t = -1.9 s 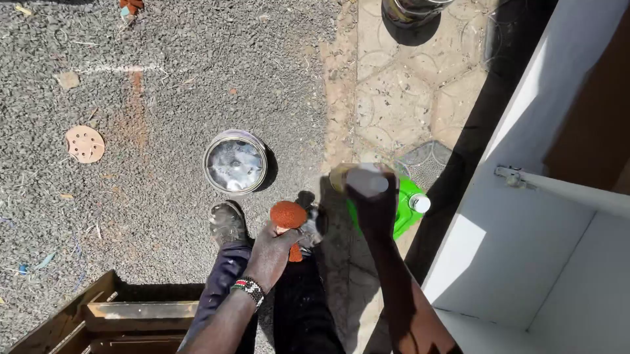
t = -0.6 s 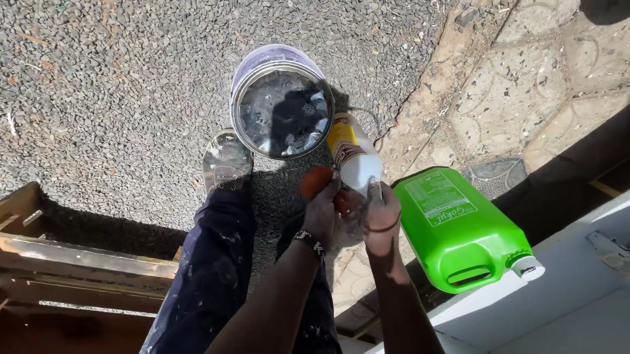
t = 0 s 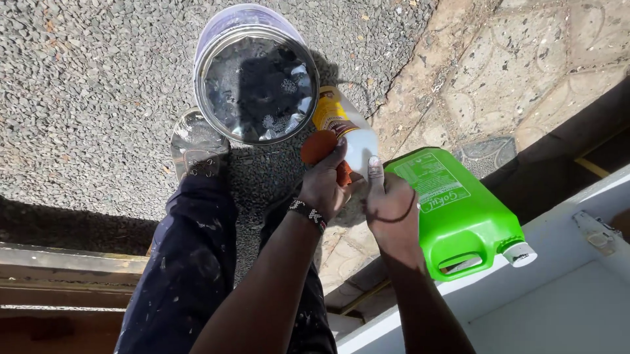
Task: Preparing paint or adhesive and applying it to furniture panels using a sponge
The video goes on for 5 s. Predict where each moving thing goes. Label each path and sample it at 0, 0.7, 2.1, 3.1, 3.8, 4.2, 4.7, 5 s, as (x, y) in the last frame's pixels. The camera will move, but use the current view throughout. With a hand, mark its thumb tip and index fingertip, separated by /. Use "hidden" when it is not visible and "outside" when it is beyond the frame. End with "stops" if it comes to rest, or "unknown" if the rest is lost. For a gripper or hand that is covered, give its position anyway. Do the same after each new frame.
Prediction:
orange sponge pad: (321, 148) (309, 148) (353, 160) (347, 141) (349, 122) (346, 128) (321, 119) (204, 73)
white bottle with yellow label: (345, 131) (342, 133) (325, 105) (326, 103) (338, 100) (327, 100) (332, 106) (330, 115)
left hand: (345, 143)/(341, 159) (330, 141)/(332, 162) (332, 141)/(350, 124) (321, 146)/(326, 127) (331, 130)/(335, 120) (329, 138)/(334, 128) (335, 135)/(329, 123) (218, 89)/(202, 76)
right hand: (365, 178)/(367, 192) (371, 181)/(384, 173) (326, 126)/(348, 96) (319, 140)/(340, 113) (317, 142)/(341, 120) (306, 137)/(347, 86) (314, 125)/(358, 90) (308, 137)/(358, 103)

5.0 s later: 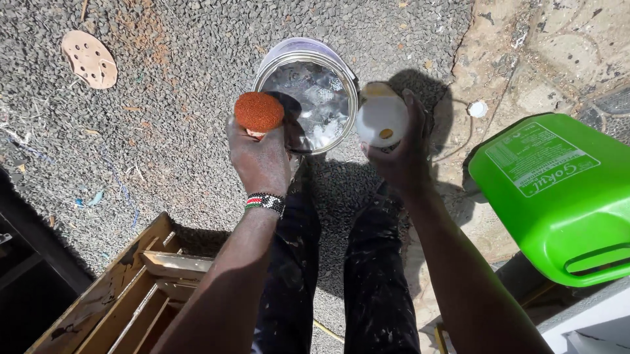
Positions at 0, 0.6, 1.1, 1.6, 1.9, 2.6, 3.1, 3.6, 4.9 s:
orange sponge pad: (259, 112) (260, 108) (190, 93) (200, 143) (200, 146) (209, 146) (210, 147) (209, 147) (279, 160)
white bottle with yellow label: (381, 116) (389, 123) (362, 164) (353, 204) (347, 207) (340, 210) (342, 209) (340, 211) (371, 168)
round metal paint can lid: (307, 103) (304, 103) (239, 56) (223, 89) (222, 93) (227, 91) (229, 92) (228, 92) (292, 108)
left hand: (271, 121)/(259, 115) (267, 127)/(265, 127) (223, 115)/(230, 120) (232, 143)/(236, 148) (232, 146)/(234, 154) (240, 146)/(242, 151) (240, 148)/(241, 153) (238, 146)/(241, 151) (302, 162)/(301, 167)
right hand: (366, 143)/(407, 95) (363, 144)/(407, 99) (340, 190)/(369, 137) (327, 202)/(356, 167) (319, 203)/(351, 170) (313, 209)/(345, 176) (315, 210)/(345, 173) (312, 211)/(344, 178) (352, 181)/(401, 145)

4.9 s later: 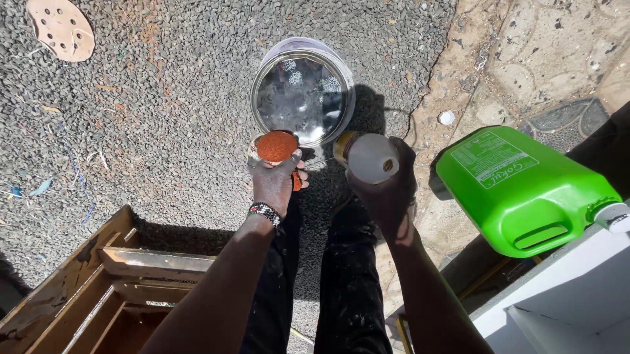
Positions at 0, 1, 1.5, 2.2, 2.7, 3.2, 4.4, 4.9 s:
orange sponge pad: (277, 148) (402, 241) (429, 264) (461, 267) (397, 231) (477, 240) (304, 159) (310, 159)
white bottle with yellow label: (367, 157) (470, 252) stops
green plastic jerrycan: (522, 192) (522, 192) (522, 192) (522, 192) (522, 192) (460, 202) (347, 175) (349, 174)
white jerrycan screw cap: (614, 216) (614, 216) (614, 216) (614, 216) (614, 216) (461, 194) (321, 177) (288, 147)
small white bottle cap: hidden hidden (440, 286) (486, 283) (491, 286) (497, 289) stops
left hand: (299, 151)/(297, 155) (424, 266)/(413, 259) (447, 286)/(436, 280) (482, 288)/(469, 296) (416, 244)/(409, 242) (455, 221)/(474, 203) (308, 180)/(306, 176) (322, 183)/(315, 180)
right hand: (349, 169)/(396, 137) (470, 255)/(471, 253) (444, 302)/(456, 292) (487, 287)/(491, 289) (512, 281)/(531, 284) (446, 244)/(449, 245) (330, 197)/(336, 195) (331, 202)/(338, 201)

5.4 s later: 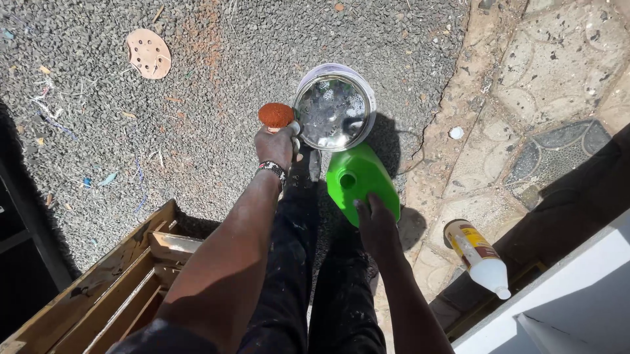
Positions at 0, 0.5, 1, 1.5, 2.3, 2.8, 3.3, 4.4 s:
orange sponge pad: (276, 116) (265, 117) (280, 116) (254, 112) (249, 117) (249, 117) (249, 116) (270, 117)
green plastic jerrycan: (362, 185) (361, 186) (369, 188) (370, 184) (375, 207) (375, 212) (380, 216) (380, 172)
round metal paint can lid: (332, 112) (320, 117) (324, 114) (291, 117) (287, 117) (287, 118) (287, 118) (316, 119)
left hand: (295, 125)/(290, 129) (284, 129)/(281, 126) (294, 124)/(288, 120) (272, 122)/(267, 122) (267, 126)/(261, 121) (267, 125)/(261, 121) (269, 127)/(262, 120) (294, 122)/(288, 121)
right hand: (356, 199)/(362, 203) (359, 191)/(370, 174) (366, 179)/(376, 168) (365, 158)/(371, 152) (360, 154)/(374, 166) (361, 157)/(373, 170) (365, 163)/(375, 176) (393, 162)/(402, 156)

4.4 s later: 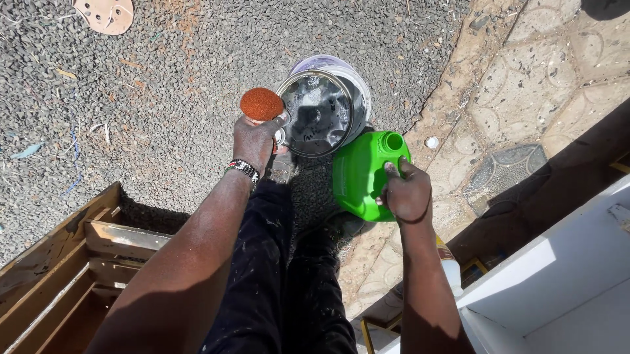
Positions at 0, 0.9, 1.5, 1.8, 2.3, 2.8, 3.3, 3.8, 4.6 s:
orange sponge pad: (262, 105) (365, 155) (388, 156) (378, 149) (354, 150) (348, 153) (346, 155) (354, 155) (348, 151)
round metal paint can lid: (313, 114) (326, 108) stops
white jerrycan screw cap: hidden hidden hidden hidden hidden (394, 173) (390, 168) (395, 168) (379, 164)
left hand: (289, 115)/(280, 112) (373, 174)/(369, 175) (399, 172)/(384, 159) (393, 165)/(378, 158) (370, 167)/(356, 165) (368, 163)/(372, 169) (369, 165)/(369, 167) (380, 161)/(377, 171) (374, 160)/(369, 167)
right hand: (384, 168)/(390, 162) (383, 180)/(385, 167) (404, 172)/(403, 169) (403, 168)/(404, 166) (392, 167)/(395, 161) (393, 184)/(394, 164) (385, 174)/(395, 163) (388, 174)/(398, 172) (355, 184)/(361, 197)

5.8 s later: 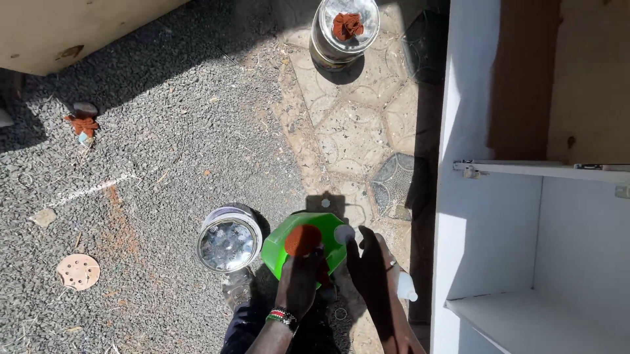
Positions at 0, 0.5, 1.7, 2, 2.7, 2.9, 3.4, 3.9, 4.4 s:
orange sponge pad: (303, 242) (357, 154) (422, 120) (407, 120) (183, 234) (186, 246) (192, 225) (120, 222) (175, 234)
green plastic jerrycan: (300, 246) (351, 149) (526, 100) (566, 81) hidden hidden hidden hidden hidden
round metal paint can lid: (227, 245) (227, 245) (227, 245) (227, 245) (227, 245) (227, 245) (227, 245) (171, 211) (215, 238)
white jerrycan screw cap: (345, 234) (403, 136) (610, 84) outside hidden hidden hidden hidden hidden
left hand: (317, 262)/(324, 263) (380, 171)/(374, 174) (446, 126)/(438, 132) (424, 130)/(418, 134) (196, 241)/(178, 253) (190, 256)/(187, 255) (190, 240)/(182, 251) (138, 257)/(146, 238) (179, 249)/(175, 244)
right hand: (348, 236)/(359, 230) (389, 172)/(387, 161) (455, 114)/(472, 107) (477, 96)/(506, 102) (273, 271)/(269, 255) (256, 272)/(262, 265) (237, 282)/(246, 278) (205, 272)/(223, 263) (205, 276)/(211, 273)

